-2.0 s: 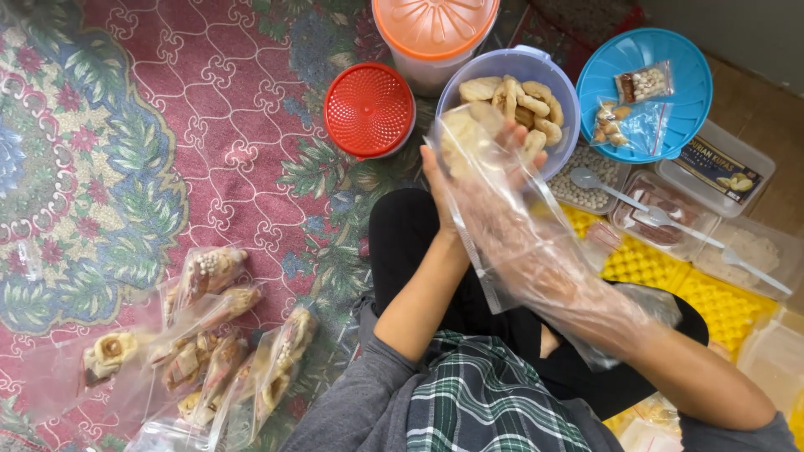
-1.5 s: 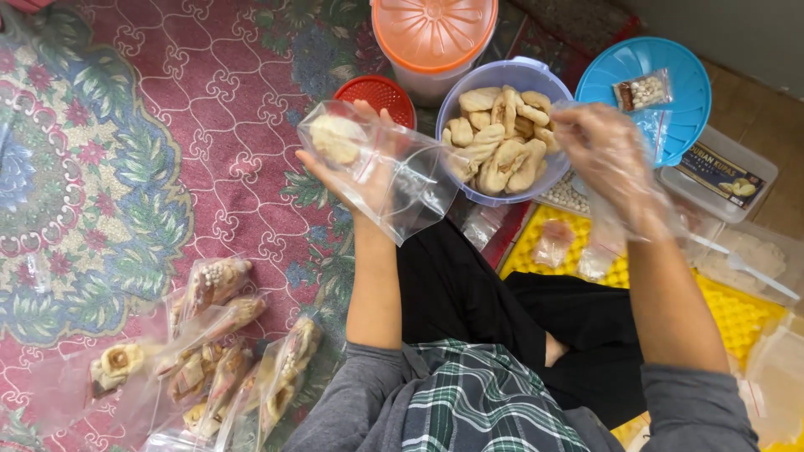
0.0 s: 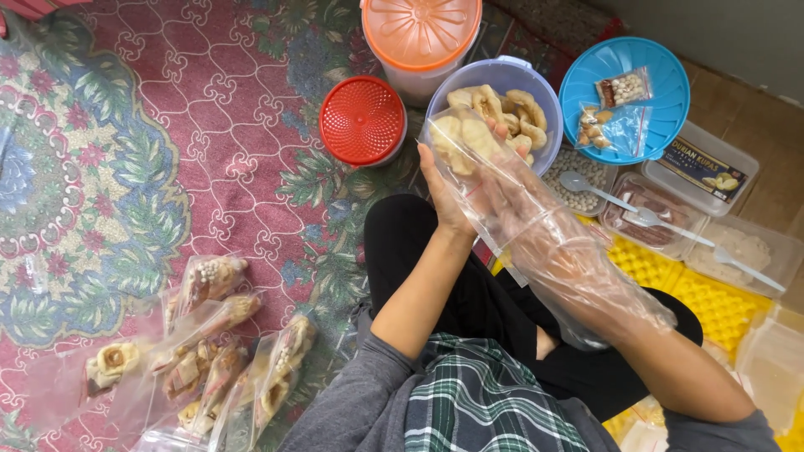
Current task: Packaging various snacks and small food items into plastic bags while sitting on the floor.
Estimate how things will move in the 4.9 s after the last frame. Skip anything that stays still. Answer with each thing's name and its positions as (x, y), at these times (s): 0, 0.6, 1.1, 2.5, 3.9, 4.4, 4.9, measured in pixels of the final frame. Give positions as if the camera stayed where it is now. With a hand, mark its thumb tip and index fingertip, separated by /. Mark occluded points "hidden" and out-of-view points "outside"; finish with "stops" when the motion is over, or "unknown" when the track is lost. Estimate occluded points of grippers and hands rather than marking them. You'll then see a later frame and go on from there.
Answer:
clear plastic bag: (492, 186) (466, 173) (384, 168) (333, 192) (286, 196) (287, 198) (304, 184)
red round lid: (362, 121) (362, 121) (362, 121) (362, 121) (342, 95) (415, 19) (406, 19)
pale flat cracker: (450, 146) (425, 138) (340, 142) (289, 179) (246, 187) (248, 189) (262, 180)
pale flat cracker: (481, 138) (453, 127) (357, 126) (303, 162) (256, 169) (257, 169) (272, 162)
left hand: (420, 142)/(490, 120) (391, 136)/(443, 108) (303, 149)/(336, 117) (255, 191)/(290, 155) (214, 200)/(240, 167) (213, 205)/(240, 166) (229, 189)/(257, 160)
right hand: (553, 189)/(507, 156) (534, 252)/(494, 227) (668, 150)/(673, 150) (550, 140)/(552, 113) (358, 124)/(368, 115) (406, 92)/(410, 39) (355, 118)/(356, 114)

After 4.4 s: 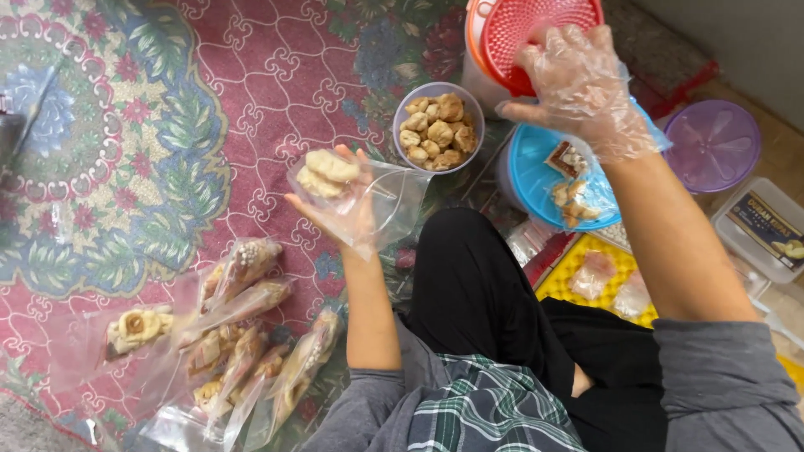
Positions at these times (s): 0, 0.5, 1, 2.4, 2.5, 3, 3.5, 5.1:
clear plastic bag: (358, 198) (376, 186) (404, 182) (397, 179) (376, 178) (375, 174) (431, 178) (383, 182)
pale flat cracker: (320, 183) (334, 175) (356, 170) (340, 163) (323, 167) (331, 166) (378, 158) (329, 168)
pale flat cracker: (333, 164) (347, 158) (373, 156) (363, 147) (344, 149) (350, 148) (403, 147) (350, 146)
brown fried snack piece: hidden hidden (498, 163) (373, 176) (355, 176) (358, 173) (409, 174) (357, 180)
brown fried snack piece: hidden hidden hidden hidden hidden hidden (532, 174) (387, 163)
left hand: (284, 195)/(315, 158) (301, 180)/(330, 153) (334, 177)/(364, 149) (315, 173)/(345, 138) (296, 176)/(324, 144) (302, 172)/(347, 136) (348, 163)/(389, 133) (299, 180)/(338, 136)
right hand: (507, 110)/(525, 55) (436, 124)/(436, 120) (498, 170)/(516, 152) (533, 224)/(474, 205) (516, 165)/(479, 154) (450, 112)/(446, 92) (539, 181)/(535, 176) (545, 112)/(543, 69)

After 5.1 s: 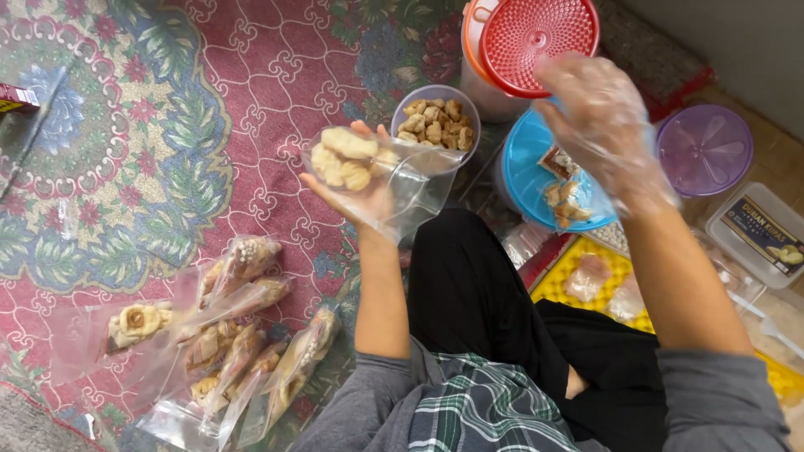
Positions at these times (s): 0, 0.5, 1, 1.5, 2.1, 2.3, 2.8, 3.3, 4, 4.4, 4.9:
clear plastic bag: (381, 180) (382, 178) (317, 194) (337, 188) (362, 187) (371, 184) (385, 180) (390, 174) (396, 187) (416, 181) (440, 169)
red round lid: (539, 40) (527, 47) (433, 119) stops
orange round lid: (474, 38) (474, 38) (474, 38) (474, 38) (474, 38) (474, 38) (525, 20) outside (706, 146) stops
pale flat cracker: (349, 143) (351, 144) (285, 164) (306, 157) (333, 154) (342, 152) (357, 146) (364, 140) (376, 149) (395, 141) (417, 131)
brown fried snack piece: (356, 177) (355, 176) (295, 195) (316, 191) (340, 186) (347, 184) (361, 177) (366, 173) (376, 182) (394, 173) (416, 161)
brown fried snack piece: (384, 161) (383, 160) (318, 177) (338, 173) (365, 169) (374, 169) (389, 164) (393, 160) (403, 172) (421, 163) (444, 155)
left hand: (299, 175)/(338, 133) (300, 174)/(339, 133) (247, 200)/(272, 160) (264, 191)/(292, 156) (286, 183)/(319, 144) (294, 181)/(331, 144) (307, 170)/(347, 134) (312, 164)/(352, 128) (326, 174)/(373, 138) (344, 162)/(387, 127) (361, 147)/(408, 118)
right hand: (538, 112)/(536, 70) (508, 92)/(518, 82) (429, 166)/(426, 141) (434, 172)/(445, 154) (517, 83)/(527, 89) (525, 79)/(531, 91) (576, 3)/outside outside (732, 152)/(772, 139) (743, 59)/(792, 29) (530, 43)/(530, 38)

